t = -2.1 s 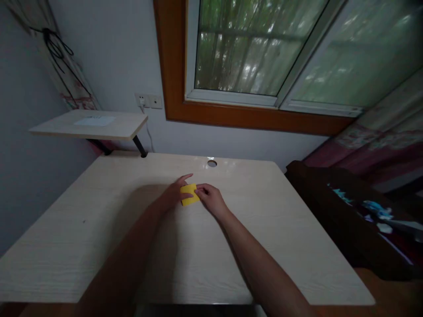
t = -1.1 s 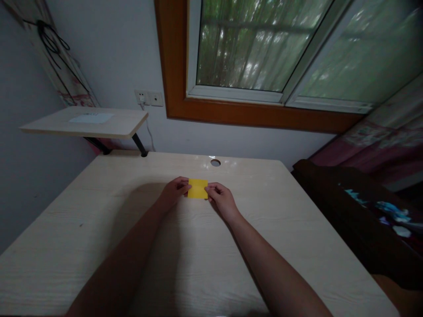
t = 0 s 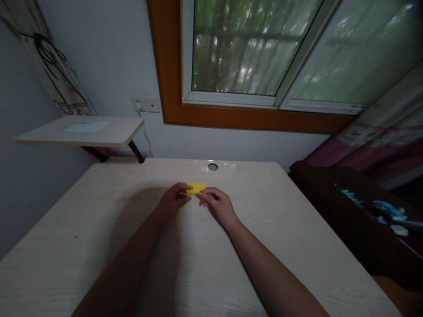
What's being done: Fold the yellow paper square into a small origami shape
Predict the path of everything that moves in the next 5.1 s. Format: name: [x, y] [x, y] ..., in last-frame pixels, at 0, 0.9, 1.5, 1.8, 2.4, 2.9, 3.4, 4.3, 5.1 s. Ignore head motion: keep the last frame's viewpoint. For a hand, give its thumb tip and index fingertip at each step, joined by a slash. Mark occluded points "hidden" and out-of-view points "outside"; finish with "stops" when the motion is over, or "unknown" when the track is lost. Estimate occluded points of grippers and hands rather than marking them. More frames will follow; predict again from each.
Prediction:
yellow paper square: [196, 189] [196, 195] [193, 191] [196, 192] [194, 191] [195, 191] [198, 190] [198, 191] [195, 203]
left hand: [190, 198]/[191, 190] [183, 188]/[189, 194] [186, 190]/[185, 182] [189, 193]/[187, 189] [188, 190]/[187, 188] [189, 191]/[188, 184] [190, 200]/[191, 190] [192, 201]/[191, 195] [192, 199]/[193, 194]
right hand: [204, 196]/[202, 193] [208, 191]/[202, 194] [206, 193]/[209, 188] [210, 191]/[214, 185] [211, 191]/[211, 184] [201, 200]/[196, 195] [202, 198]/[199, 194] [203, 196]/[202, 198] [199, 199]/[200, 204]

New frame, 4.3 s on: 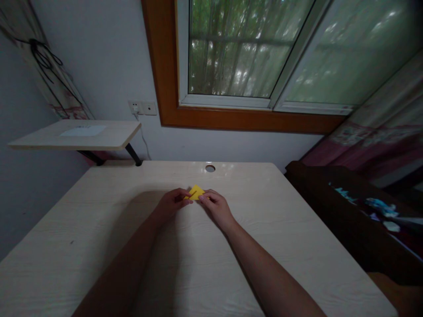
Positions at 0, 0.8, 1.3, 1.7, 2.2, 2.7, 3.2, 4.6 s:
yellow paper square: [196, 193] [193, 205] [194, 206] [195, 207] [196, 209] [196, 211] [194, 200] [200, 199]
left hand: [190, 203]/[189, 197] [190, 201]/[191, 196] [190, 201]/[191, 199] [190, 202]/[191, 201] [191, 203]/[191, 205] [192, 205]/[191, 207] [189, 198]/[188, 201] [191, 200]/[192, 198]
right hand: [201, 197]/[199, 200] [197, 201]/[198, 206] [197, 200]/[199, 204] [197, 201]/[200, 204] [197, 203]/[200, 204] [196, 204]/[200, 205] [199, 201]/[203, 187] [201, 200]/[204, 186]

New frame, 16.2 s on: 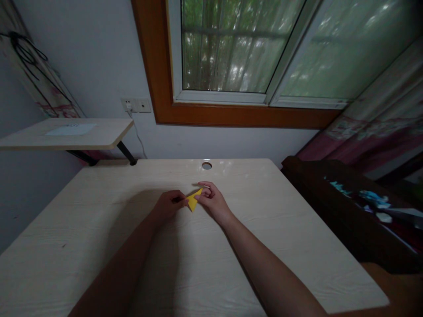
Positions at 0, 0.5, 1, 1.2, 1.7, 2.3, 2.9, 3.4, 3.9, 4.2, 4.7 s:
left hand: [188, 201]/[186, 204] [187, 201]/[185, 204] [186, 199]/[183, 202] [187, 201]/[185, 203] [188, 200]/[190, 192] [188, 200]/[191, 194] [187, 198]/[189, 194] [187, 199]/[189, 194] [187, 200]/[191, 194] [188, 199]/[190, 192] [188, 199]/[187, 201]
right hand: [197, 197]/[199, 184] [205, 188]/[209, 182] [198, 194]/[197, 191] [195, 199]/[195, 189] stops

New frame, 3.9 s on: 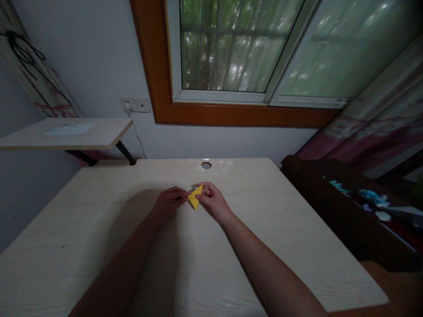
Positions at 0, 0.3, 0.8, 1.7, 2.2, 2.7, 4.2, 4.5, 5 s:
yellow paper square: [195, 197] [195, 197] [194, 197] [193, 202] [189, 207] [184, 194] [188, 205] [189, 203] [192, 203]
left hand: [187, 199]/[191, 194] [188, 199]/[190, 192] [188, 199]/[187, 201] [187, 199]/[187, 201] [187, 199]/[185, 200] [177, 187]/[176, 191] [187, 198]/[185, 200] [180, 190]/[179, 194] [186, 197]/[190, 195]
right hand: [197, 196]/[198, 186] [197, 196]/[198, 187] [196, 197]/[197, 186] [195, 198]/[200, 186] [191, 203]/[194, 192] [195, 196]/[200, 188] [192, 201]/[190, 204] [193, 199]/[192, 201] [195, 197]/[195, 200]

